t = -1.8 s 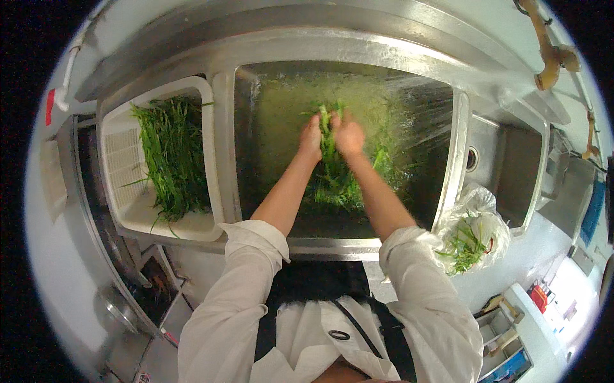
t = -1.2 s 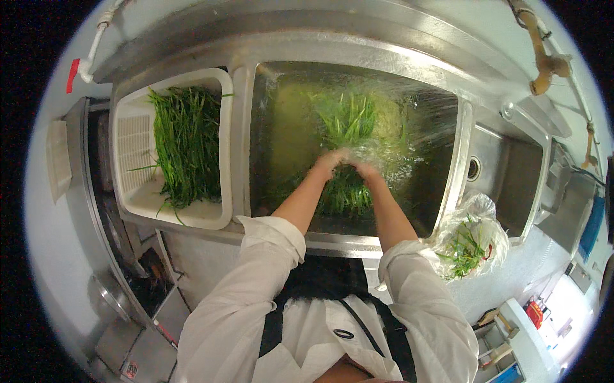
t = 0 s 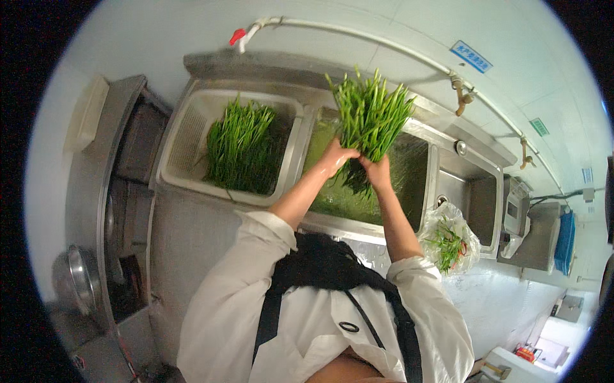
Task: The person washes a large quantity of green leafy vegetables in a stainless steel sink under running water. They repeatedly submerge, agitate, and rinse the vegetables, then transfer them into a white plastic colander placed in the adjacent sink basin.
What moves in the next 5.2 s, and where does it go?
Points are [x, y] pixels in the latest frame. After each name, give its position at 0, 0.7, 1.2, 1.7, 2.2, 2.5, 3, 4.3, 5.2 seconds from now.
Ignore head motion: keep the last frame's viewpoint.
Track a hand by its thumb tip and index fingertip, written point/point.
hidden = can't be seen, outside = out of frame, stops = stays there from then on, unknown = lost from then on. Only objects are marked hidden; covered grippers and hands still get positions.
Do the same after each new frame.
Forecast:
large bunch of green leafy stalks: [366, 132] [264, 103] [243, 145] hidden hidden hidden hidden hidden hidden
small handful of green stalks: hidden hidden hidden hidden [327, 221] [335, 204] [324, 149] hidden hidden
thin sprig of green stalks: hidden hidden [351, 146] [341, 162] [392, 198] [397, 208] [389, 167] hidden hidden
left hand: [358, 152]/[356, 138] [248, 69]/[255, 64] [210, 154]/[198, 152] [318, 199]/[318, 186] [313, 220]/[314, 218] [326, 201]/[327, 201] [310, 167]/[316, 164] [222, 155]/[206, 147] [237, 136]/[236, 134]
right hand: [361, 157]/[364, 146] [263, 99]/[271, 94] [344, 153]/[357, 151] [338, 162]/[337, 162] [390, 205]/[394, 205] [385, 204]/[385, 211] [382, 177]/[379, 179] [261, 148]/[274, 132] [361, 203]/[364, 199]

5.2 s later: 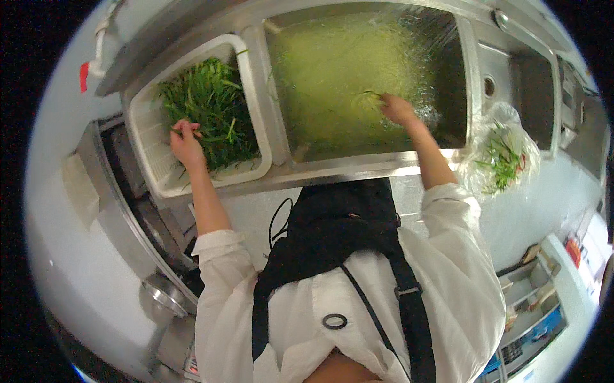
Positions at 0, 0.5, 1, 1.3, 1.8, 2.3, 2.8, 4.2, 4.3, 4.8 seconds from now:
curved green stalk: [372, 97] [380, 84] [341, 83] [299, 88] [264, 85] [299, 83] [350, 84] [236, 142] [235, 144] [254, 113]
left hand: [188, 124]/[187, 120] [218, 127]/[205, 124] [336, 103]/[324, 97] [302, 102]/[300, 101] [262, 102]/[268, 97] [296, 95]/[297, 92] [292, 86]/[283, 78] [244, 142]/[248, 135] [244, 143]/[248, 135] [261, 114]/[266, 108]
right hand: [381, 109]/[383, 100] [378, 90]/[372, 95] [349, 79]/[329, 81] [327, 90]/[313, 99] [306, 76]/[303, 77] [304, 91]/[302, 91] [361, 75]/[356, 76] [290, 93]/[292, 93] [290, 93]/[291, 92] [367, 83]/[365, 82]

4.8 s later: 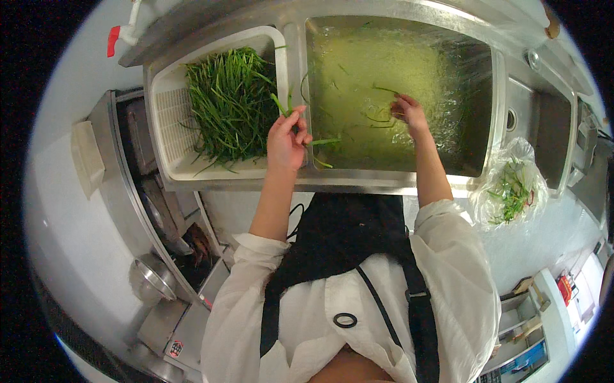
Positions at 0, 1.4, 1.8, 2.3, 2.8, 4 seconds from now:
left hand: [293, 114]/[299, 110] [272, 106]/[255, 98] [324, 105]/[322, 101] [282, 54]/[279, 51] [352, 97]/[349, 93] [255, 75]/[256, 76]
right hand: [396, 100]/[393, 99] [355, 113]/[369, 107] [318, 101]/[318, 100] [349, 79]/[352, 81] [384, 115]/[388, 103] [391, 122]/[388, 111]

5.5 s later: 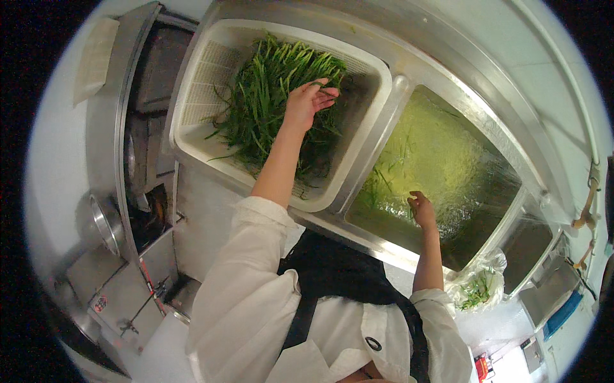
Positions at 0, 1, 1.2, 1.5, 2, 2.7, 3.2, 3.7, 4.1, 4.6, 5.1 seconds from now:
short pale green stem piece: hidden hidden hidden hidden hidden hidden hidden hidden hidden [369, 111] [347, 114]
left hand: [320, 86]/[327, 83] [389, 151]/[394, 136] [394, 153]/[398, 140] [336, 97]/[332, 96] [313, 100]/[315, 100] [293, 76]/[298, 77] [282, 91]/[292, 88] [405, 175]/[399, 163] [319, 85]/[313, 88] [364, 122]/[362, 113] [338, 127]/[333, 113]
right hand: [409, 199]/[411, 193] [402, 191]/[405, 183] [407, 200]/[410, 191] [408, 207]/[411, 199] [404, 205]/[408, 197] [403, 208]/[406, 200] [415, 188]/[420, 175] [403, 198]/[408, 189] [404, 204]/[409, 196] [399, 146]/[405, 136] [428, 161]/[425, 158]

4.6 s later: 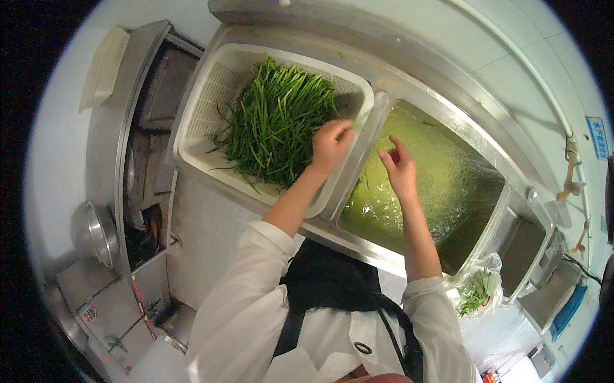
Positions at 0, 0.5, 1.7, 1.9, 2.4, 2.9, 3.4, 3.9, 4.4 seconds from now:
short pale green stem piece: [357, 123] [338, 124] hidden hidden hidden hidden hidden hidden hidden
long green stalk: hidden hidden hidden hidden hidden [441, 204] [408, 186] [401, 171] [429, 202]
left hand: [353, 132]/[351, 125] [329, 136]/[325, 124] [364, 163]/[339, 134] [366, 161]/[341, 133] [362, 163]/[340, 130] [373, 171]/[362, 147] [413, 184]/[420, 184] [404, 166]/[416, 163] [434, 198]/[442, 191]
right hand: [385, 153]/[390, 145] [413, 170]/[411, 169] [368, 163]/[372, 155] [384, 184]/[388, 176] [448, 221]/[450, 226] [435, 212]/[426, 210] [415, 225]/[407, 224] [454, 223]/[444, 218] [478, 233]/[463, 220]

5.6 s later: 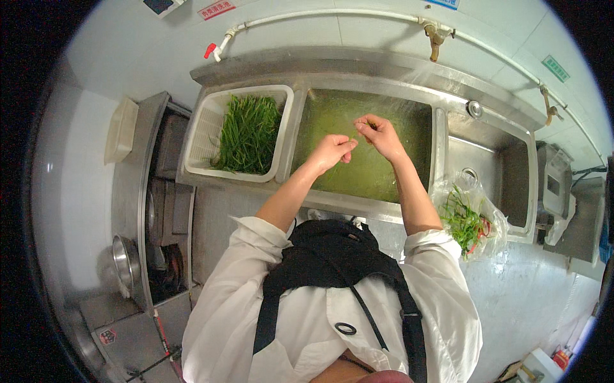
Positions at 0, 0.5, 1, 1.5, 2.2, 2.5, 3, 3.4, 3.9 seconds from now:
long green stalk: [347, 144] [278, 107] [263, 120] [254, 120] hidden hidden hidden hidden hidden
brass faucet handle: [436, 39] [436, 39] [436, 39] [436, 39] [436, 39] [436, 39] [448, 43] [457, 48] hidden
left hand: [352, 142]/[355, 148] [282, 106]/[291, 106] [255, 104]/[262, 102] [254, 119]/[254, 117] [302, 153]/[279, 141] [299, 154]/[277, 141] [298, 153]/[275, 141] [298, 150]/[274, 139] [298, 155]/[276, 137]
right hand: [360, 124]/[357, 123] [335, 114]/[332, 121] [277, 144]/[277, 148] [318, 146]/[321, 141] [373, 176]/[377, 172] [441, 97]/[444, 92] [461, 49]/[452, 34] [457, 52]/[462, 40] [415, 176]/[433, 174]

